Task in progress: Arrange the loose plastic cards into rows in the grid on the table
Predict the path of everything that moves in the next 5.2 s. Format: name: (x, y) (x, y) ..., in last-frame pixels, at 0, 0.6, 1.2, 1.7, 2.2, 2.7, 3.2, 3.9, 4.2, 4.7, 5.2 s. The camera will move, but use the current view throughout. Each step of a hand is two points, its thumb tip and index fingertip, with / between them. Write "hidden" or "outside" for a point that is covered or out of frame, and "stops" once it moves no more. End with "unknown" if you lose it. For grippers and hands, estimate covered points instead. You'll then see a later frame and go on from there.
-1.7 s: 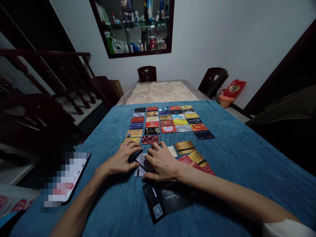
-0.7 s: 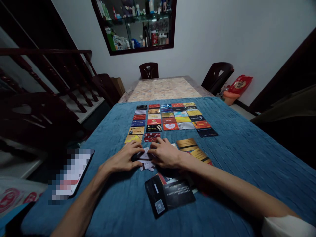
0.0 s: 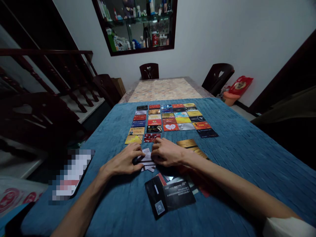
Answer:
pale lavender plastic card: (147, 157) (147, 152) (146, 151) (146, 148) (145, 145) (146, 143) (147, 138) (145, 125) (143, 119) (139, 110) (140, 110)
left hand: (141, 164)/(145, 160) (142, 155)/(144, 159) (137, 150)/(143, 150) (139, 149)/(144, 148) (137, 146)/(142, 144) (137, 144)/(143, 140) (139, 139)/(143, 135) (139, 130)/(142, 120) (137, 124)/(141, 116) (134, 116)/(137, 109) (136, 115)/(137, 109)
right hand: (155, 162)/(154, 159) (154, 153)/(152, 154) (156, 149)/(148, 147) (156, 149)/(149, 144) (154, 145)/(147, 140) (155, 142)/(149, 138) (155, 138)/(151, 134) (150, 130)/(149, 122) (148, 125)/(147, 117) (143, 116)/(143, 109) (144, 114)/(144, 109)

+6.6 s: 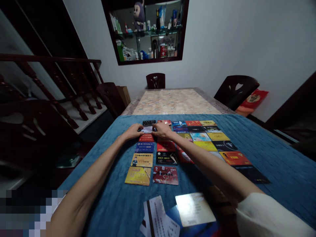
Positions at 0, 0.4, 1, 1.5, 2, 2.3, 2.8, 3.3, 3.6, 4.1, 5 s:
gold plastic card: (219, 196) (219, 196) (219, 196) (219, 196) (219, 196) (219, 196) (221, 192) (222, 190) (222, 189) (224, 191) (217, 175)
left hand: (143, 133)/(144, 130) (142, 132)/(143, 131) (140, 132)/(142, 129) (145, 136)/(146, 137) (166, 150)/(167, 152) (185, 164)/(186, 167) (215, 194)/(216, 197) (224, 207)/(217, 199) (221, 205)/(213, 200) (221, 201)/(213, 201) (205, 175)/(215, 175)
right hand: (152, 133)/(153, 130) (153, 133)/(153, 131) (155, 133)/(154, 130) (167, 140)/(167, 140) (191, 152)/(189, 152) (208, 166)/(205, 166) (228, 188)/(223, 184) (234, 202)/(224, 190) (234, 202)/(224, 189) (238, 204)/(227, 191) (232, 177)/(220, 168)

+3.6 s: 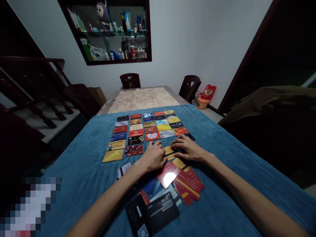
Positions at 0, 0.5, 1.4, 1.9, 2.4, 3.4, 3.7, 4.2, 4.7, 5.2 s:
gold plastic card: (169, 151) (169, 151) (166, 143) (165, 143) (166, 142) (165, 143) (165, 143) (162, 143) (154, 137) (143, 129)
left hand: (167, 158)/(164, 158) (166, 156)/(164, 158) (157, 144)/(164, 143) (157, 145)/(163, 140) (157, 147)/(163, 138) (158, 150)/(162, 138) (158, 150)/(161, 138) (155, 148)/(159, 138) (147, 144)/(150, 134) (136, 134)/(140, 126)
right hand: (174, 155)/(170, 150) (173, 154)/(171, 150) (174, 142)/(168, 139) (173, 144)/(167, 137) (173, 143)/(167, 136) (172, 147)/(167, 136) (172, 147)/(167, 136) (170, 146)/(165, 136) (161, 141)/(156, 132) (149, 132)/(146, 124)

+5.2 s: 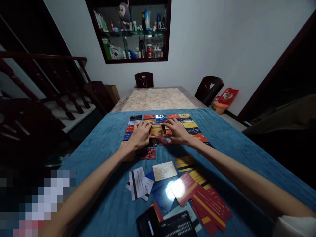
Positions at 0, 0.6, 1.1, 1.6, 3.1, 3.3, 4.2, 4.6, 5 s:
gold plastic card: (157, 131) (149, 120) stops
left hand: (150, 136)/(154, 127) (142, 125)/(145, 120) (143, 124)/(145, 121) (143, 125)/(146, 123) (143, 124)/(146, 125) (143, 123)/(146, 124) (153, 134)/(154, 137) (165, 145)/(167, 149) (181, 160)/(180, 163)
right hand: (164, 135)/(160, 126) (155, 124)/(153, 119) (154, 123)/(153, 120) (153, 124)/(152, 121) (155, 124)/(154, 124) (157, 124)/(154, 122) (169, 134)/(169, 134) (181, 143)/(180, 146) (190, 153)/(188, 155)

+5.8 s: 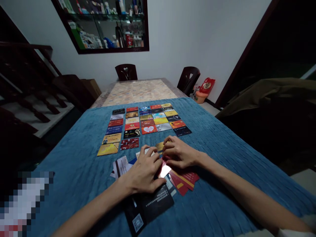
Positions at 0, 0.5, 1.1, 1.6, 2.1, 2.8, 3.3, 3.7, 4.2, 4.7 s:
red plastic card: (165, 168) (165, 165) (166, 160) (160, 151) (160, 151) (159, 149) (159, 148) (159, 145) (156, 141) (146, 125)
left hand: (166, 180)/(165, 166) (167, 177)/(163, 169) (164, 164)/(161, 168) (152, 152)/(158, 151) (150, 153)/(158, 147) (148, 150)/(157, 145) (148, 148)/(155, 144) (150, 151)/(155, 140) (147, 146)/(152, 133) (137, 130)/(141, 119)
right hand: (166, 163)/(165, 162) (168, 164)/(168, 162) (168, 165)/(166, 161) (168, 151)/(163, 152) (168, 150)/(161, 145) (165, 151)/(160, 143) (166, 148)/(160, 141) (168, 145)/(160, 138) (161, 143)/(155, 133) (151, 127)/(145, 118)

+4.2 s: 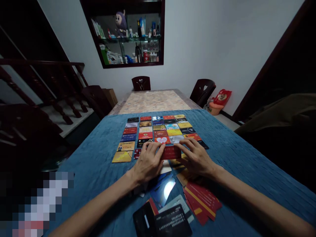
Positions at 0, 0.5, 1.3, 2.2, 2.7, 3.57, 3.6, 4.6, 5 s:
red plastic card: (171, 153) (160, 134) (147, 117) stops
left hand: (162, 158)/(167, 145) (151, 139)/(157, 129) (142, 121)/(144, 117) (141, 119)/(144, 117) (141, 122)/(143, 121) (139, 121)/(142, 121) (139, 121)/(142, 121) (148, 132)/(150, 130) (150, 140)/(154, 141)
right hand: (177, 156)/(171, 144) (166, 138)/(161, 128) (153, 120)/(151, 114) (150, 120)/(150, 116) (151, 120)/(150, 119) (151, 119)/(150, 119) (151, 119)/(150, 119) (157, 126)/(157, 128) (165, 136)/(166, 139)

